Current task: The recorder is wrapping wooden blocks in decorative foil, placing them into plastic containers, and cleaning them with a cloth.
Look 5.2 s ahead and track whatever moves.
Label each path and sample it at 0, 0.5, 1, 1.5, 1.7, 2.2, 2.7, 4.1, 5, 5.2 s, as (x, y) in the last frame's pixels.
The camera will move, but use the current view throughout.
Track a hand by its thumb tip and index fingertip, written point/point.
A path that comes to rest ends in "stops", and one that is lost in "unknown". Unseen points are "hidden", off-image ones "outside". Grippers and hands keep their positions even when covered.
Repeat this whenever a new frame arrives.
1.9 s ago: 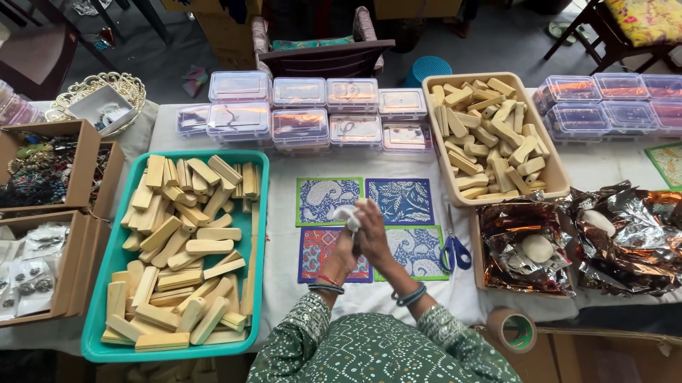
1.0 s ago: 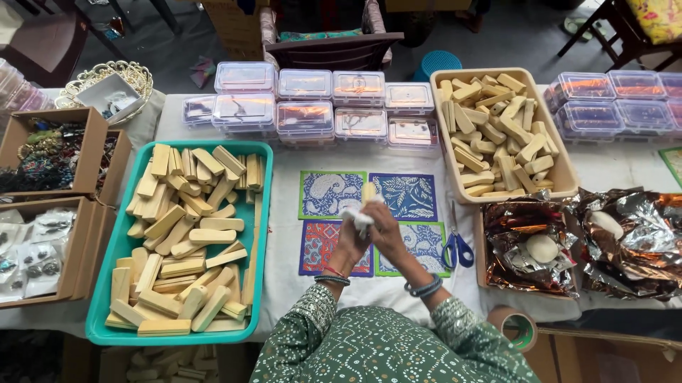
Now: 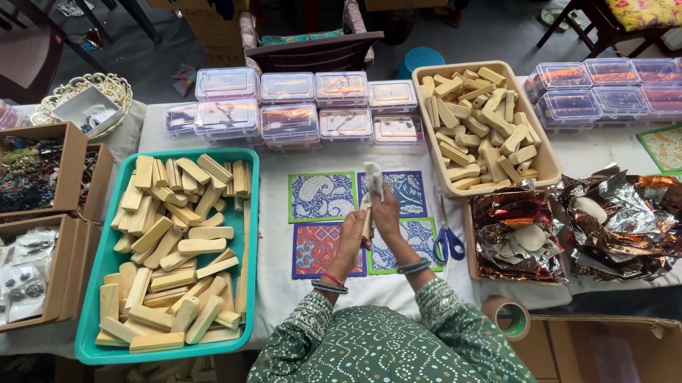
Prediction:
white cloth: (373, 182) (371, 197) (378, 214) (346, 218) (380, 196) (367, 221) (383, 205) (360, 230) (363, 234) (366, 225)
short wooden block: (367, 221) (363, 225) (355, 211) (367, 211) (362, 216) (371, 209) (374, 233) (364, 210) (353, 211) (351, 212)
left hand: (358, 209)/(368, 219) (354, 211)/(363, 217) (355, 213)/(352, 207) (361, 219)/(350, 203) (366, 221)/(351, 205) (358, 213)/(365, 208) (374, 221)/(378, 226) (352, 207)/(366, 209) (347, 208)/(352, 203) (347, 208)/(350, 206)
right hand: (371, 194)/(370, 186) (375, 209)/(374, 189) (378, 217)/(378, 206) (357, 231)/(352, 212) (379, 209)/(379, 201) (376, 229)/(375, 209) (388, 211)/(382, 214) (369, 244)/(363, 224) (367, 249)/(367, 230) (367, 238)/(371, 221)

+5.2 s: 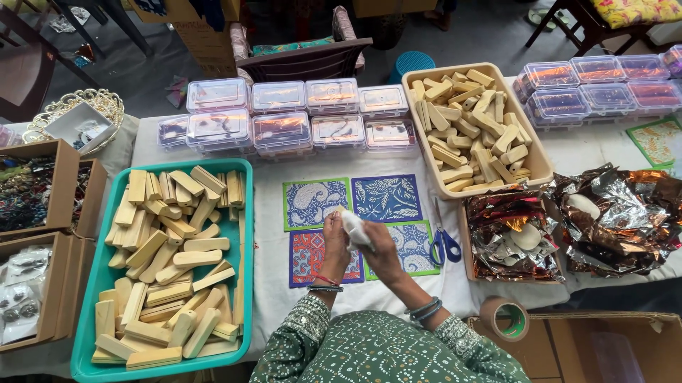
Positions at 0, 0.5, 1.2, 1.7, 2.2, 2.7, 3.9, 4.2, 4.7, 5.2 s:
white cloth: (355, 229) (376, 216) (436, 219) (434, 260) (419, 210) (364, 218) (366, 201) (349, 237) (367, 224) (364, 217)
short wooden block: (341, 216) (358, 228) (395, 190) (401, 180) (396, 212) (364, 239) (361, 235) (338, 219) hidden hidden
left hand: (337, 213)/(340, 210) (347, 220)/(352, 216) (353, 219)/(348, 214) (401, 202)/(391, 177) (382, 210)/(393, 204) (349, 218)/(369, 223) (354, 217)/(364, 223) (328, 216)/(337, 212) (346, 218)/(349, 218) (362, 231)/(334, 202)
right hand: (357, 241)/(360, 225) (370, 232)/(370, 219) (437, 221)/(438, 214) (438, 263)/(443, 252) (420, 226)/(428, 206) (366, 223)/(367, 209) (363, 202)/(361, 204) (347, 247)/(349, 235) (368, 222)/(366, 219) (370, 225)/(369, 212)

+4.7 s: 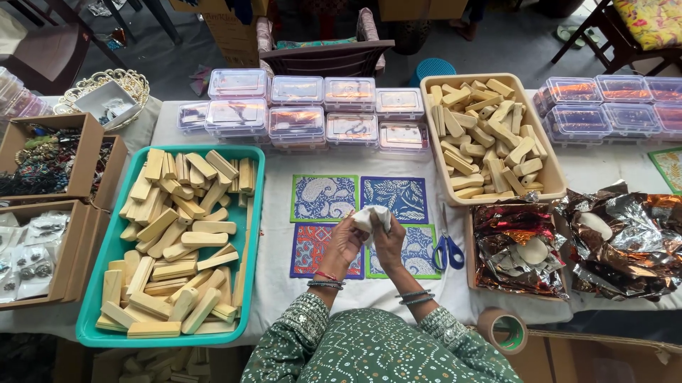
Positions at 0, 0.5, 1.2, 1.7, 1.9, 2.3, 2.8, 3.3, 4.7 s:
white cloth: (371, 218) (369, 210) (349, 213) (353, 198) (346, 222) (367, 225) (370, 209) (382, 227) (368, 247)
short wooden block: hidden hidden (347, 235) (354, 234) (352, 231) (349, 224) (361, 222) (359, 215) (318, 229)
left hand: (352, 212)/(354, 212) (366, 225)/(340, 193) (339, 209)/(347, 200) (346, 211)/(352, 206) (331, 208)/(336, 206) (333, 216)/(333, 210) (356, 223)/(361, 211) (345, 220)/(353, 213) (322, 230)/(316, 230)
right hand: (373, 215)/(371, 213) (374, 219)/(375, 206) (357, 226)/(357, 207) (356, 212)/(355, 196) (350, 233)/(349, 220) (362, 231)/(363, 219) (373, 222)/(374, 201) (386, 235)/(381, 224) (375, 249)/(372, 241)

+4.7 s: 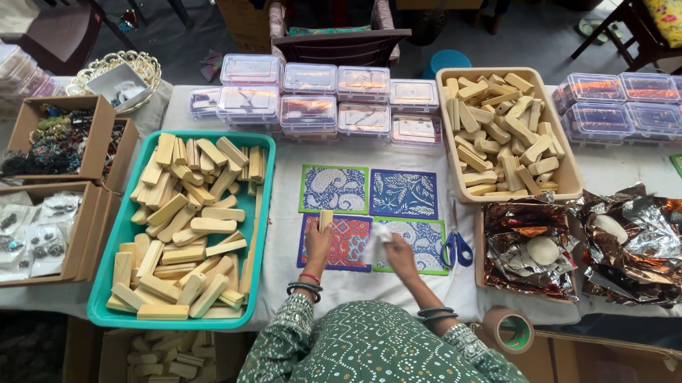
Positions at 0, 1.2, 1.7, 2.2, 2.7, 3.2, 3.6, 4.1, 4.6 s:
white cloth: (376, 240) (412, 224) (414, 227) (415, 229) (344, 221) (353, 206) (360, 201) (367, 195) (374, 230)
long rounded wooden block: (223, 214) (223, 214) (216, 210) (242, 199) (346, 203) (354, 218) (359, 229) (362, 222) (351, 206)
left hand: (330, 222)/(324, 221) (225, 233)/(218, 225) (244, 221)/(244, 209) (243, 184)/(251, 177) (337, 205)/(354, 204) (348, 209)/(362, 207) (352, 209)/(362, 206) (359, 209)/(368, 208) (348, 205)/(350, 190)
right hand: (383, 243)/(380, 235) (412, 250)/(411, 226) (412, 253)/(413, 229) (414, 244)/(412, 232) (348, 243)/(348, 226) (357, 224)/(358, 204) (362, 217)/(364, 196) (375, 202)/(372, 194) (384, 230)/(379, 223)

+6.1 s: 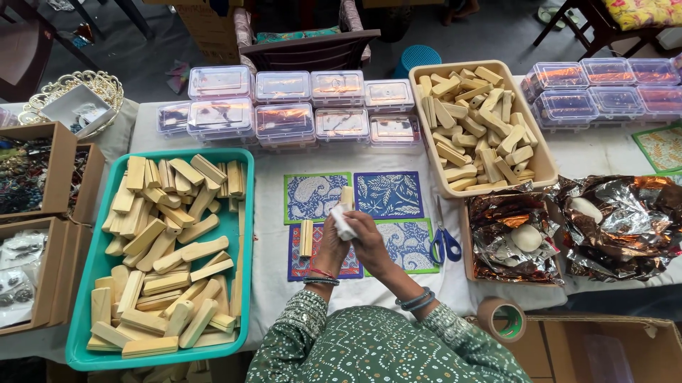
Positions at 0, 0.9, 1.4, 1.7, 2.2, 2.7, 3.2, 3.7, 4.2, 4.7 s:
white cloth: (342, 221) (358, 189) (368, 194) (377, 187) (362, 195) (361, 203) (365, 212) (345, 209) (390, 205) (357, 218)
long rounded wooden block: (346, 202) (353, 219) (359, 222) (370, 217) (354, 206) (349, 193) (348, 197) (346, 191) (363, 211) (359, 199)
left hand: (335, 208)/(340, 198) (349, 205)/(361, 211) (346, 206)/(353, 207) (352, 208)/(351, 204) (337, 201)/(354, 188) (339, 195)/(341, 179) (340, 196)/(347, 189) (340, 199)/(345, 188) (333, 191)/(344, 189) (373, 229)/(365, 207)
right hand: (351, 234)/(346, 219) (358, 191)/(358, 183) (363, 200)/(372, 188) (373, 189)/(370, 190) (363, 208)/(364, 191) (350, 215)/(357, 202) (361, 223)/(364, 206) (346, 218)/(350, 192) (387, 211)/(382, 204) (364, 225)/(360, 210)

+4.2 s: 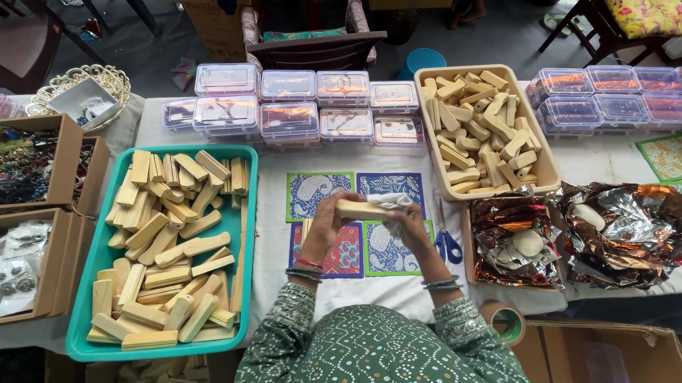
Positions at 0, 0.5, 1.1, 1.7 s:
white cloth: (391, 205) (358, 218) (353, 195) (360, 178)
long rounded wooden block: (364, 211) (360, 199) (350, 218) (355, 208)
left hand: (335, 190)/(346, 188) (374, 229)/(366, 207) (345, 198)/(362, 198) (349, 201)/(359, 217)
right hand: (389, 212)/(384, 204) (364, 225)/(361, 209) (357, 205)/(360, 187) (362, 179)/(358, 179)

